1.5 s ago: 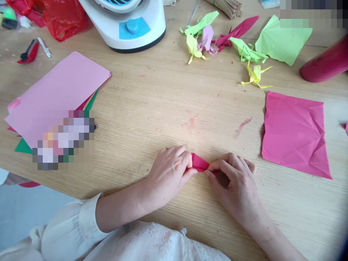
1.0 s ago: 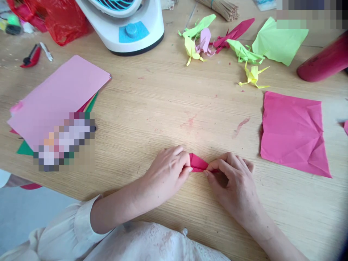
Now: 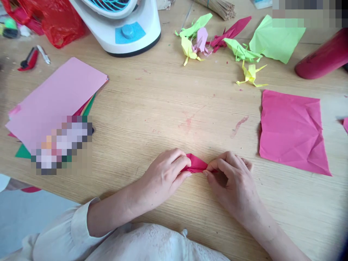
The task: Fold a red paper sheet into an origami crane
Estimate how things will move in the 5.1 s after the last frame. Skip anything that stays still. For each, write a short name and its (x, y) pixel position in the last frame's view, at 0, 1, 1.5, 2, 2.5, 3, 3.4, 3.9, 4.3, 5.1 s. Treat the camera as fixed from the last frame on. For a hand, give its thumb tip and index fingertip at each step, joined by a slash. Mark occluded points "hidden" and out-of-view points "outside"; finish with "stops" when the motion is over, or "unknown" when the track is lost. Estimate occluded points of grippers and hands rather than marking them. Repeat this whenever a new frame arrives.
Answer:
partly folded red origami paper: (194, 163) (199, 162) (190, 161) stops
left hand: (189, 170)/(191, 169) (194, 171)/(198, 172) (190, 186)/(198, 175) (187, 186)/(200, 175) (185, 186)/(200, 174) (183, 185)/(200, 172) (185, 183)/(201, 172) (184, 185)/(201, 173) (185, 184)/(203, 172) (192, 184)/(208, 169)
right hand: (210, 170)/(209, 174) (210, 170)/(209, 174) (217, 170)/(215, 174) (220, 193)/(211, 179) (212, 193)/(205, 174) (212, 191)/(206, 172) (213, 195)/(209, 175) (213, 193)/(210, 174) stops

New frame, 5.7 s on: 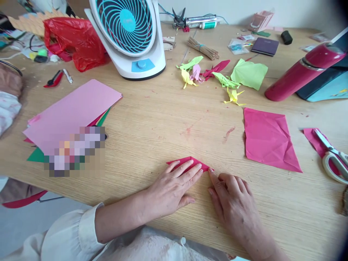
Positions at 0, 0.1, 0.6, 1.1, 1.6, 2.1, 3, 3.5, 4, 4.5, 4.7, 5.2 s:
left hand: (196, 199)/(203, 171) (194, 199)/(201, 171) (197, 204)/(200, 170) (188, 192)/(194, 168) (187, 192)/(193, 169) (187, 196)/(193, 169) (186, 195)/(193, 170) (187, 203)/(192, 168) (185, 202)/(193, 169) (182, 188)/(188, 172) (182, 187)/(188, 173) (176, 186)/(184, 174)
right hand: (211, 189)/(209, 172) (212, 189)/(209, 172) (209, 189)/(204, 171) (207, 188)/(204, 174) (207, 187)/(203, 172) (200, 189)/(195, 171) (208, 190)/(205, 173) (212, 190)/(210, 170) (200, 187)/(190, 176) (199, 183)/(189, 168) (200, 184)/(190, 168) (202, 187)/(190, 174)

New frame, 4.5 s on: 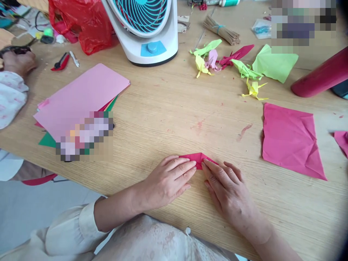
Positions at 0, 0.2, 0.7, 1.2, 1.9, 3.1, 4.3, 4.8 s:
left hand: (190, 184)/(197, 169) (190, 183)/(197, 170) (184, 182)/(193, 170) (183, 179)/(191, 168) (182, 184)/(194, 172) (193, 164)/(192, 166) (192, 177)/(200, 166) (191, 177)/(199, 165)
right hand: (209, 181)/(199, 165) (209, 181)/(200, 165) (211, 184)/(199, 171) (211, 185)/(199, 170) (212, 186)/(200, 171) (216, 183)/(202, 168) (212, 183)/(200, 171) (213, 172)/(210, 164)

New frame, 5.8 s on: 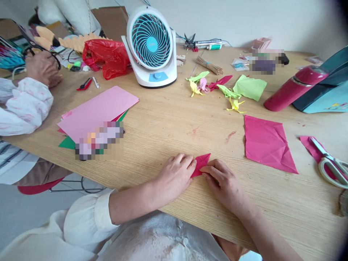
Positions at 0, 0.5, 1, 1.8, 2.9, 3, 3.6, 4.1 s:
partly folded red origami paper: (200, 165) (195, 168) (194, 160) (196, 160) (194, 157) (194, 157) (193, 156) (192, 155)
left hand: (191, 176)/(196, 163) (186, 167)/(192, 161) (189, 159)/(195, 153) (191, 161)/(199, 158) (192, 160)/(192, 161) (191, 161)/(193, 162) (189, 159)/(192, 160) (188, 158)/(189, 161)
right hand: (206, 173)/(198, 170) (201, 174)/(192, 164) (198, 165)/(194, 159) (204, 169)/(196, 162) (197, 167)/(192, 163) (196, 167)/(193, 164) (197, 163)/(193, 163) (196, 161)/(195, 165)

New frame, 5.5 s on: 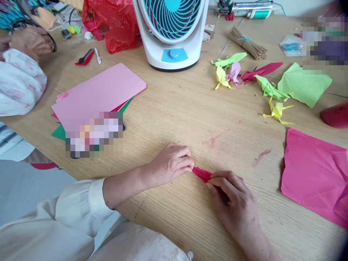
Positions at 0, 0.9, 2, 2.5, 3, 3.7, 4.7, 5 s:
left hand: (194, 167)/(190, 170) (192, 165)/(189, 168) (199, 173)/(195, 173) (198, 173)/(195, 172) (199, 174)/(195, 172) (194, 168)/(191, 170) (188, 162)/(188, 161) (199, 173)/(200, 151)

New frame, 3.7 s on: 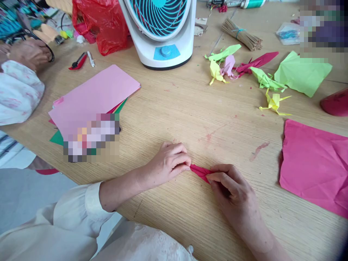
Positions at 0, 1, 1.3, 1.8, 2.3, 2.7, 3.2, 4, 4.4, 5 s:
left hand: (190, 165)/(188, 167) (184, 159)/(184, 159) (195, 171)/(195, 148) (196, 170)/(205, 143) (190, 165)/(204, 142) (189, 160)/(202, 148) (188, 159)/(201, 148) (203, 169)/(206, 143) (207, 168)/(205, 140) unknown
right hand: (213, 179)/(206, 181) (213, 182)/(206, 182) (212, 180)/(206, 182) (212, 181)/(207, 183) (212, 183)/(206, 181) (212, 182)/(206, 182) (212, 183)/(206, 182) (212, 182)/(205, 182) (212, 183)/(205, 181) (210, 186)/(203, 178)

